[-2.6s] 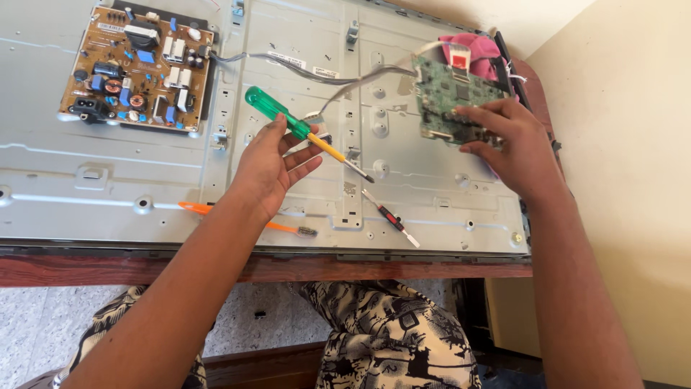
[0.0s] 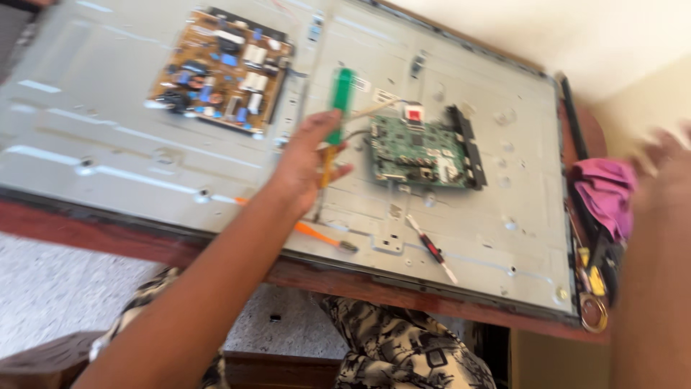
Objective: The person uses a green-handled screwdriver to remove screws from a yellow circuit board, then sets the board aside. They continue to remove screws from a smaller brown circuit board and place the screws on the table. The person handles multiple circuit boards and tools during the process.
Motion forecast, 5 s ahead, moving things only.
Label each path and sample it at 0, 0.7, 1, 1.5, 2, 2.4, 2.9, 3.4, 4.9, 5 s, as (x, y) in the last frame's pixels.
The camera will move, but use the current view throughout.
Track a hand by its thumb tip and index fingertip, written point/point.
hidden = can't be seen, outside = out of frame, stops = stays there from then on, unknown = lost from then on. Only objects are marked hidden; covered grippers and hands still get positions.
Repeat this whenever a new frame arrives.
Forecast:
green-handled screwdriver: (336, 130) (334, 84) (311, 85) (306, 88) (306, 90) (300, 92) (305, 91) (284, 91) (267, 86) (268, 84)
left hand: (334, 117)/(336, 119) (273, 143)/(270, 107) (265, 155)/(268, 110) (270, 135)/(273, 101) (273, 130)/(276, 99) (275, 124)/(277, 92) (276, 118)/(274, 85) (276, 106)/(270, 69) (280, 106)/(271, 78) (280, 103)/(272, 77)
right hand: (650, 99)/(630, 97) (314, 100)/(315, 90) (292, 100)/(296, 91) (290, 103)/(294, 95) (288, 103)/(292, 97) (288, 110)/(289, 99) (284, 106)/(294, 96) (278, 115)/(279, 97) (249, 61)/(253, 28) (254, 68)/(257, 36)

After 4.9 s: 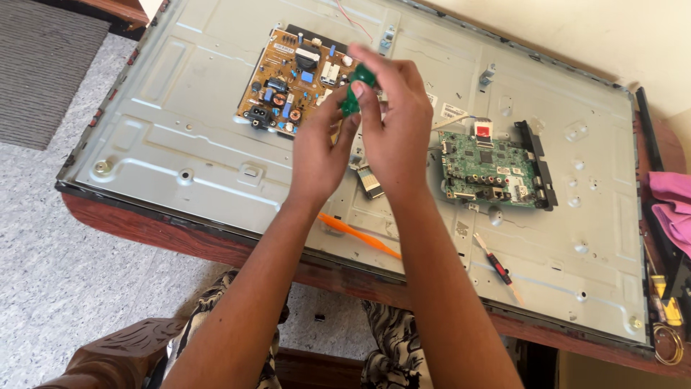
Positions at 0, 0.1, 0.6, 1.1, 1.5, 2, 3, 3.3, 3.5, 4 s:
green-handled screwdriver: (352, 98) (354, 97) (372, 98) (369, 99) (368, 104) stops
left hand: (356, 117)/(351, 88) (357, 113)/(352, 88) (363, 118)/(363, 96) (358, 123)/(359, 97) (360, 126)/(355, 99) (362, 125)/(360, 99) (360, 127)/(361, 106) (362, 127)/(362, 105) (359, 132)/(355, 109) (363, 125)/(364, 102)
right hand: (347, 77)/(354, 44) (353, 84)/(358, 53) (376, 92)/(380, 65) (375, 91)/(377, 67) (368, 91)/(369, 68) (377, 91)/(375, 59) (369, 99)/(361, 71) (375, 97)/(369, 67) (359, 101)/(358, 73) (370, 99)/(366, 60)

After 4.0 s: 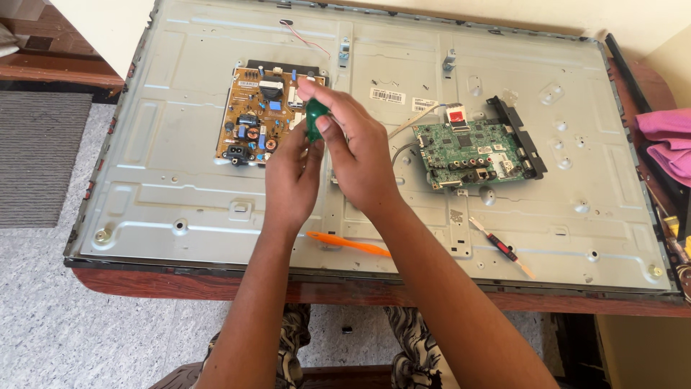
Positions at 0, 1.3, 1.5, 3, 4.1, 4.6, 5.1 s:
green-handled screwdriver: (314, 124) (274, 124) (258, 122) (281, 113) (215, 98) stops
left hand: (322, 140)/(318, 118) (299, 130)/(290, 111) (284, 124)/(274, 110) (286, 114)/(277, 106) (217, 153)/(220, 123) (229, 156)/(229, 123) (229, 134)/(227, 124)
right hand: (313, 118)/(298, 83) (353, 122)/(341, 109) (345, 130)/(335, 121) outside (202, 87)/(203, 42) (203, 93)/(204, 54) (194, 112)/(202, 74)

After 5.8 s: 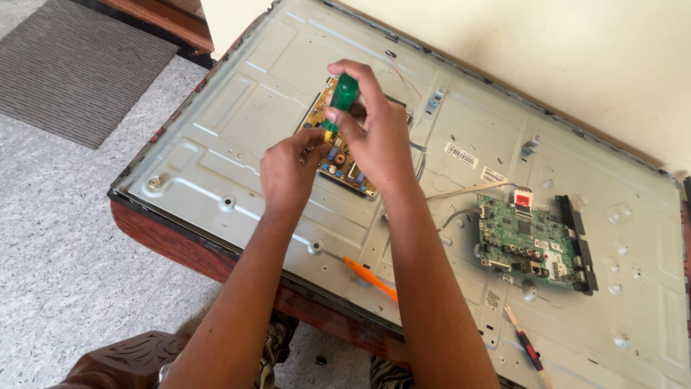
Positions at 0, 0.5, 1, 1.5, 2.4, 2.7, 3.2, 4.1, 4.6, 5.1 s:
green-handled screwdriver: (337, 113) (338, 118) (334, 115) (326, 116) (331, 119) (331, 120) (333, 116) (327, 119) (253, 82) (255, 92)
left hand: (328, 146)/(322, 134) (332, 146)/(326, 134) (328, 145)/(322, 132) (328, 141)/(319, 133) (329, 140)/(321, 129) (330, 141)/(322, 131) (326, 141)/(322, 133) (328, 142)/(322, 138) (298, 105)/(298, 97) (280, 118)/(279, 108)
right hand: (324, 112)/(335, 65) (328, 101)/(341, 57) (332, 95)/(332, 57) (325, 89)/(320, 63) (330, 88)/(325, 67) (330, 89)/(326, 71) (333, 84)/(328, 57) (350, 74)/(332, 50) (339, 123)/(324, 121) (351, 128)/(339, 119)

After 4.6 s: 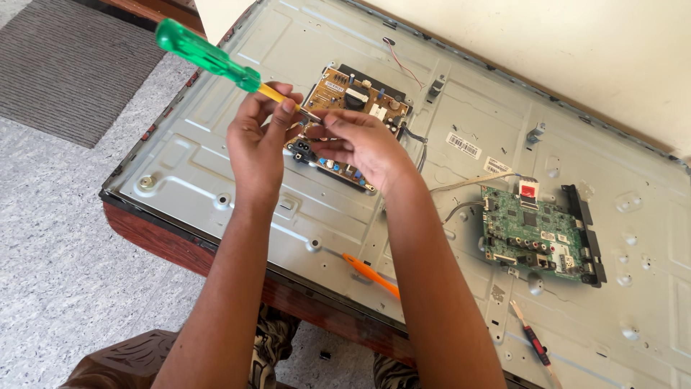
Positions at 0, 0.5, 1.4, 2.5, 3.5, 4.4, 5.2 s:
green-handled screwdriver: (240, 76) (244, 86) (294, 101) (298, 101) (305, 104) (302, 101) (301, 112)
left hand: (288, 100)/(288, 90) (271, 113)/(270, 102) (294, 129)/(292, 117) (296, 128)/(293, 114) (304, 126)/(296, 116) (301, 120)/(297, 107) (304, 126)/(296, 119)
right hand: (333, 117)/(318, 115) (347, 122)/(333, 112) (279, 97)/(296, 77) (286, 92)/(304, 80) (293, 76)/(300, 46) (302, 69)/(307, 46) (309, 63)/(311, 57)

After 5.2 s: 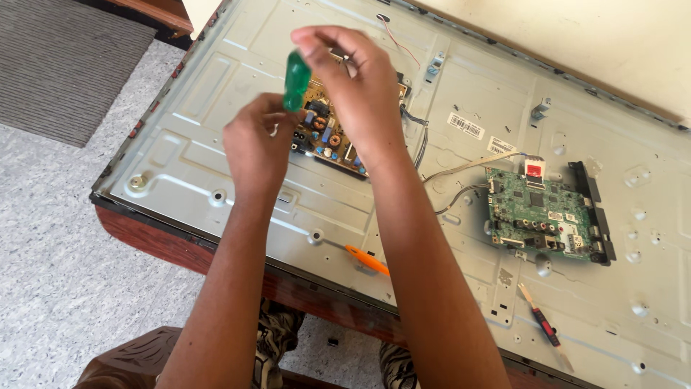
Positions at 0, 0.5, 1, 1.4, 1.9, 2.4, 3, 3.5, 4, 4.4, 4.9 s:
green-handled screwdriver: (294, 95) (290, 88) (295, 89) (295, 90) (271, 76) (234, 55) hidden hidden (319, 95) (336, 113) (296, 176)
left hand: (298, 110)/(289, 104) (297, 107)/(289, 89) (295, 111)/(285, 99) (299, 115)/(289, 101) (285, 102)/(286, 94) (292, 82)/(289, 62) unknown
right hand: (298, 41)/(300, 34) (284, 54)/(282, 34) (281, 52)/(285, 26) (279, 56)/(280, 34) (347, 39)/(316, 40) (324, 78)/(303, 89) (641, 248)/(638, 240) outside outside outside outside

